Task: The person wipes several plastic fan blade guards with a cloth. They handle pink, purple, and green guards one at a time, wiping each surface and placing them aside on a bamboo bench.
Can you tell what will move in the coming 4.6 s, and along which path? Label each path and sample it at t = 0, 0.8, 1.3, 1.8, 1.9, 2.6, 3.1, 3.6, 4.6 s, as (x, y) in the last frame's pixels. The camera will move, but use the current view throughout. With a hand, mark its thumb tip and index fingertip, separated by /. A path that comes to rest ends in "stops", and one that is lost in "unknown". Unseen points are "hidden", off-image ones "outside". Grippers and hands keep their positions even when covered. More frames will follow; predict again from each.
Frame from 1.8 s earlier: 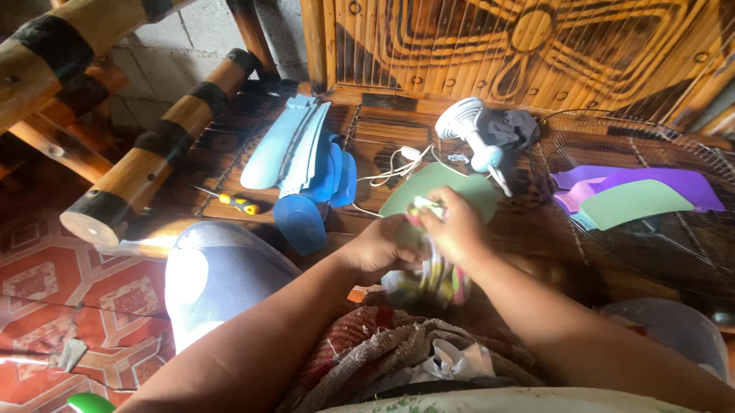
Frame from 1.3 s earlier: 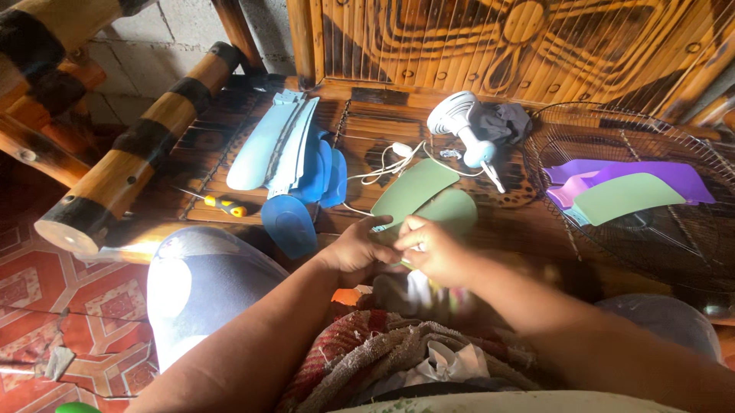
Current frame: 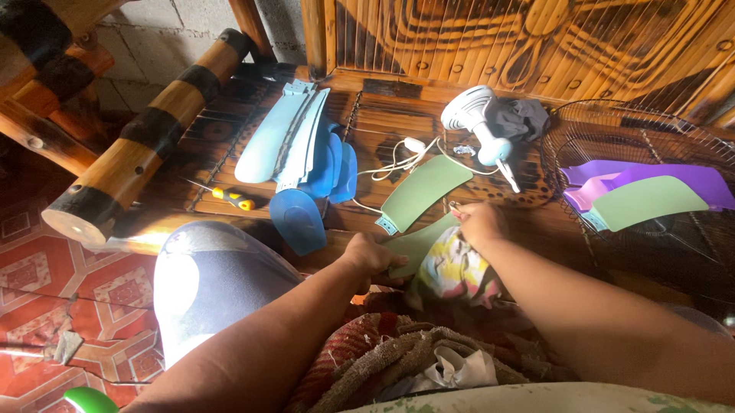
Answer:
multicolored patterned cloth: (456, 270) (407, 269) (468, 266) (509, 253) (487, 261) (464, 278) (426, 293) (488, 280) (498, 285)
green plastic fan blade: (420, 241) (443, 224) (425, 234) (443, 232) (435, 232) (423, 231) (453, 215) (438, 226) (449, 221)
left hand: (406, 258)/(402, 254) (399, 252)/(400, 246) (398, 247)/(401, 238) (404, 284)/(404, 239) (407, 281)/(402, 231) (405, 272)/(395, 202) (404, 269)/(396, 205) (408, 273)/(399, 207) (411, 264)/(395, 201)
right hand: (461, 211)/(453, 209) (408, 252)/(409, 241) (470, 217)/(463, 208) (522, 197)/(517, 195) (481, 207)/(475, 199) (453, 230)/(455, 232) (419, 258)/(414, 259) (491, 238)/(494, 243) (509, 235)/(513, 254)

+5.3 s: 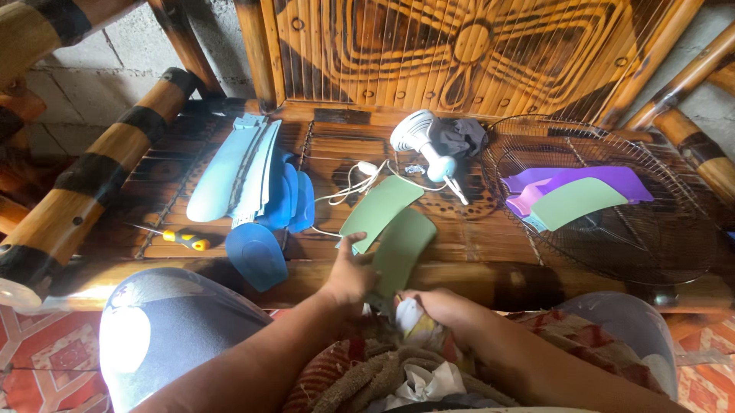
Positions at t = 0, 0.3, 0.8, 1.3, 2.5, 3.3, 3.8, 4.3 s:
multicolored patterned cloth: (418, 325) (444, 300) (527, 261) (447, 270) (412, 307) (415, 298) (414, 308) (417, 307)
green plastic fan blade: (401, 252) (451, 205) (570, 178) stops
green plastic fan blade: (380, 210) (380, 210) (379, 212) (386, 213) (395, 262) (390, 261) (391, 255) (390, 242)
left hand: (389, 268)/(366, 239) (376, 226)/(356, 210) (358, 245)/(336, 222) (375, 240)/(354, 236) (381, 307)/(360, 274) (379, 308)/(353, 273) (379, 308)/(355, 273) (380, 290)/(366, 268)
right hand: (405, 300)/(392, 314) (443, 249)/(430, 256) (524, 208)/(519, 216) (425, 219)/(425, 224) (397, 249)/(393, 244) (391, 251)/(398, 249) (399, 262)/(405, 263) (410, 263)/(403, 261)

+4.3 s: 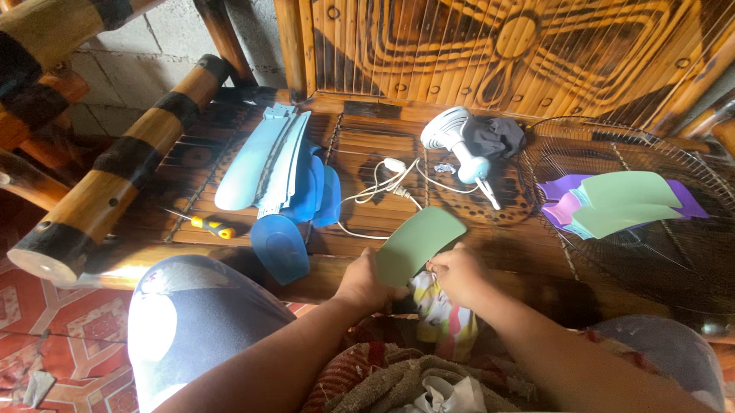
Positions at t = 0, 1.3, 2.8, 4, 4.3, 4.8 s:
multicolored patterned cloth: (442, 312) (408, 299) (423, 306) (472, 267) (427, 268) (441, 296)
green plastic fan blade: (418, 243) (434, 218) (435, 233) (430, 236) (439, 240) (420, 255)
left hand: (406, 292)/(393, 268) (372, 199)/(433, 237) (422, 264)/(432, 270) (404, 255)/(405, 256) (408, 290)/(391, 267) (403, 284)/(392, 261)
right hand: (437, 266)/(430, 263) (401, 255)/(409, 212) (416, 267)/(406, 248) (496, 222)/(494, 221) (426, 276)/(399, 247) (430, 246)/(423, 239)

